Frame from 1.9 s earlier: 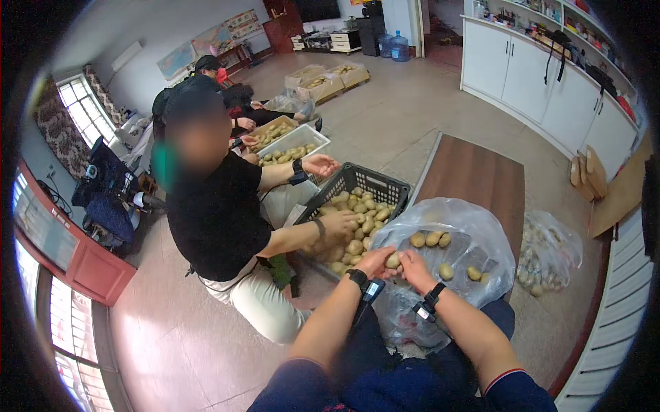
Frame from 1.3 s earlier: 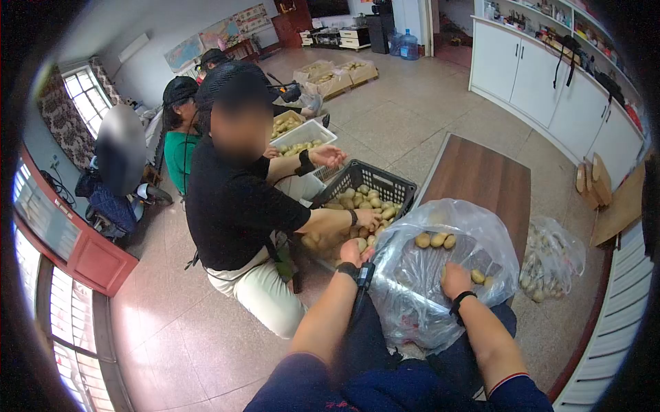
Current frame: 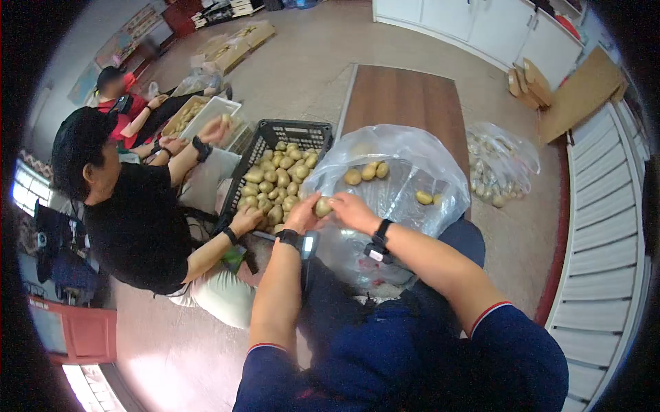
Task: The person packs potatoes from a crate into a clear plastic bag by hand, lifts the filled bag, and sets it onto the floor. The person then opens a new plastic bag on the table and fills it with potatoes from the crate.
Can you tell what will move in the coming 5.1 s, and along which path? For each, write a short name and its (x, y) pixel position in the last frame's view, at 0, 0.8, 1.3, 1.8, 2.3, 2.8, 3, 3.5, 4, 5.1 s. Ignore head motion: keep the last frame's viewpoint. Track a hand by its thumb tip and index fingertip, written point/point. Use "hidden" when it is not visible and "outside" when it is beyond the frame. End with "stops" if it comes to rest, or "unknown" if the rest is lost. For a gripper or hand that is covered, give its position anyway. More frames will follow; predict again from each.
potato: (424, 197) (385, 199) (356, 201) (315, 199) hidden hidden hidden hidden hidden hidden
potato: (437, 199) (437, 199) (437, 199) (437, 199) hidden hidden hidden (318, 202) (289, 194) hidden
left hand: (316, 188)/(326, 197) (272, 198)/(277, 198) (312, 188)/(317, 191) (306, 187)/(315, 190) (279, 196)/(283, 196) (277, 198)/(281, 198) (290, 196)/(292, 195) (309, 185)/(321, 192) (281, 191)/(289, 192) (327, 175)/(327, 171)
right hand: (332, 200)/(333, 196) (412, 207)/(412, 194) (352, 199)/(351, 198) (382, 189)/(387, 184) (423, 195)/(431, 186) (413, 207)/(417, 197) (394, 207)/(395, 198) (328, 191)/(333, 202) (405, 158)/(407, 158) (402, 153)/(405, 155)

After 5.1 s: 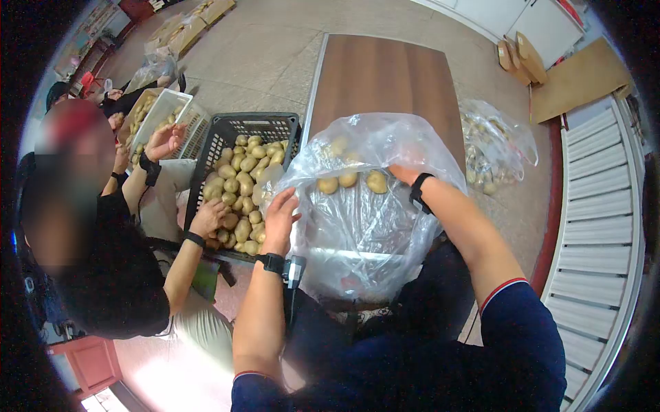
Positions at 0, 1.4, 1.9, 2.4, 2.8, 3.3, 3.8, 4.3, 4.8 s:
clear plastic bag: (369, 204) (367, 208) (367, 212) (361, 215) (361, 219) (363, 224) stops
potato: (328, 184) (328, 184) (322, 187) (320, 203) (319, 217) (275, 224) hidden hidden hidden
potato: hidden (397, 208) (397, 208) (397, 208) (397, 208) (397, 208) (393, 213) (389, 218) (355, 214)
left hand: (294, 196)/(294, 187) (290, 197)/(292, 189) (284, 206)/(288, 198) (286, 206)/(292, 206) (289, 217)/(297, 219) (263, 215)/(274, 213) (247, 216)/(248, 211) (261, 218)/(254, 221) (272, 222)/(277, 220)
right hand: (387, 153)/(390, 153) (349, 211)/(350, 196) (331, 200)/(321, 185) (332, 213)/(327, 206) (310, 220)/(317, 208) (332, 229)/(336, 209) (383, 225)/(384, 204) (388, 230)/(387, 216) (345, 232)/(353, 219)

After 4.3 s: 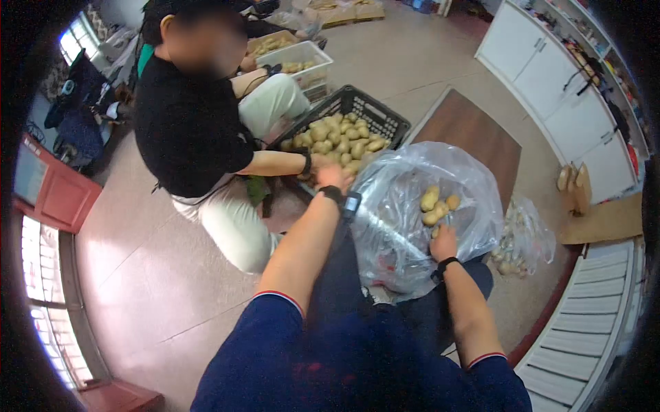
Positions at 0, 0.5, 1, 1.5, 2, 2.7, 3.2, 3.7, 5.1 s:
long potato: (430, 199) (430, 199) (430, 199) (430, 199) (430, 199) (430, 199) (430, 199) (427, 197) (415, 221)
long potato: (434, 214) (434, 214) (434, 214) (438, 214) (438, 215) (408, 207) (387, 187) hidden hidden
potato: (436, 232) (418, 212) (385, 196) hidden hidden hidden hidden hidden hidden
left hand: (350, 172)/(341, 172) (376, 171)/(376, 173) (394, 180)/(395, 189) (346, 160)/(349, 161) (345, 176)/(334, 175) (372, 169)/(374, 170) (386, 169)/(387, 175) (341, 154)/(344, 155) (341, 165)/(343, 163)
right hand: (437, 234)/(441, 224) (414, 213)/(421, 210) (398, 194)/(395, 192) (426, 222)/(436, 211) (425, 228)/(434, 217) (422, 202)/(417, 202) (411, 184)/(401, 193) (426, 207)/(432, 190) (430, 215)/(424, 214)

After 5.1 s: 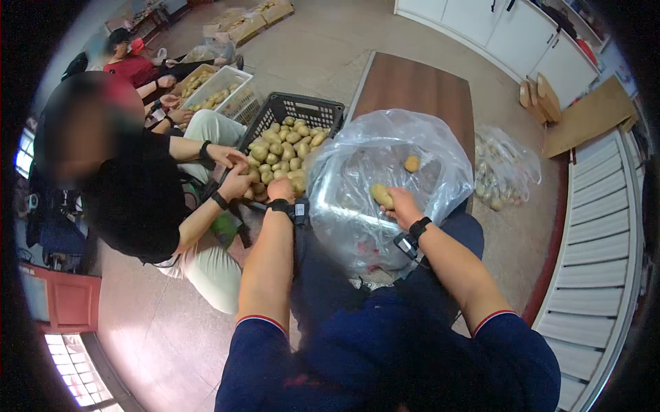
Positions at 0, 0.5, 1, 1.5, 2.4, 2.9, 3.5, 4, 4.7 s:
clear plastic bag: (388, 188) (388, 188) (388, 188) (388, 188) (388, 188) (390, 190) (385, 181) (387, 160) (399, 129)
long potato: (383, 196) (340, 183) (297, 168) hidden hidden hidden hidden hidden hidden
left hand: (287, 174)/(288, 171) (334, 167)/(340, 170) (285, 162)/(293, 165) (278, 175)/(276, 173) (286, 162)/(294, 164) (325, 177)/(310, 182) (368, 176)/(369, 175) (399, 204)/(380, 177) (372, 154)/(375, 163)
right hand: (387, 187)/(382, 188) (343, 177)/(340, 171) (408, 169)/(409, 156) (409, 175)/(406, 167) (353, 183)/(355, 166) (453, 180)/(473, 171) (421, 186)/(420, 180) (427, 141)/(422, 133) (429, 106)/(425, 99)

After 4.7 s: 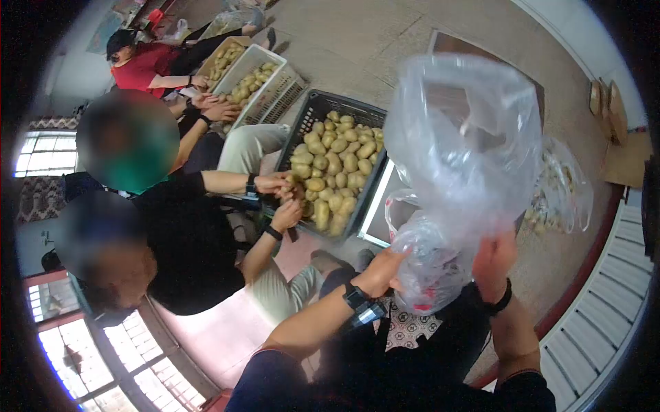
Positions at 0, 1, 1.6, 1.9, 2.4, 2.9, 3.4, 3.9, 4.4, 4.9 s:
clear plastic bag: (456, 175) (229, 96) (203, 142) (211, 159) (204, 25) stops
clear plastic bag full of potatoes: (560, 191) (560, 191) (560, 191) (560, 191) (560, 191) (560, 191) (560, 191) (560, 191) (546, 178) (571, 174)
left hand: (413, 249)/(417, 246) (231, 164)/(218, 160) (208, 155)/(199, 158) (182, 141)/(171, 146) (517, 278)/(503, 270) (608, 283)/(599, 281) (619, 259)/(613, 266) (593, 271)/(590, 283) (583, 263)/(585, 273) (589, 260)/(588, 271)
right hand: (488, 229)/(488, 214) (531, 362)/(539, 344) (515, 392)/(529, 374) (529, 388)/(540, 373) (549, 380)/(550, 376) (559, 376)/(555, 373) (611, 304)/(608, 302) (599, 232)/(599, 228) (572, 219)/(573, 218) (589, 229)/(586, 229)

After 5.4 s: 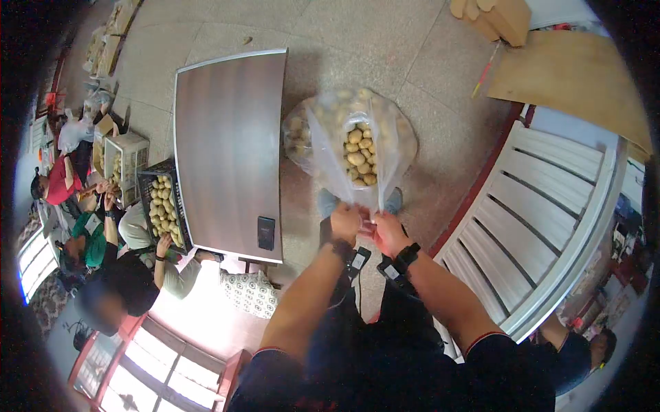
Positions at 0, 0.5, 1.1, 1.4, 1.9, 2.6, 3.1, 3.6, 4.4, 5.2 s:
clear plastic bag full of potatoes: (351, 144) (354, 152) (351, 177) (350, 194) (372, 253) outside (115, 345) (111, 280) (158, 259) (163, 283)
left hand: (357, 204)/(358, 208) (297, 210)/(293, 203) (267, 205)/(265, 201) (285, 195)/(293, 196) (305, 255)/(316, 252) outside (134, 400)/(135, 401) (122, 335)/(122, 332) (178, 321)/(171, 314) (198, 324)/(198, 321)
right hand: (371, 211)/(365, 207) (422, 193)/(419, 193) (443, 241)/(441, 242) (450, 259)/(447, 261) (488, 256)/(486, 263) unknown

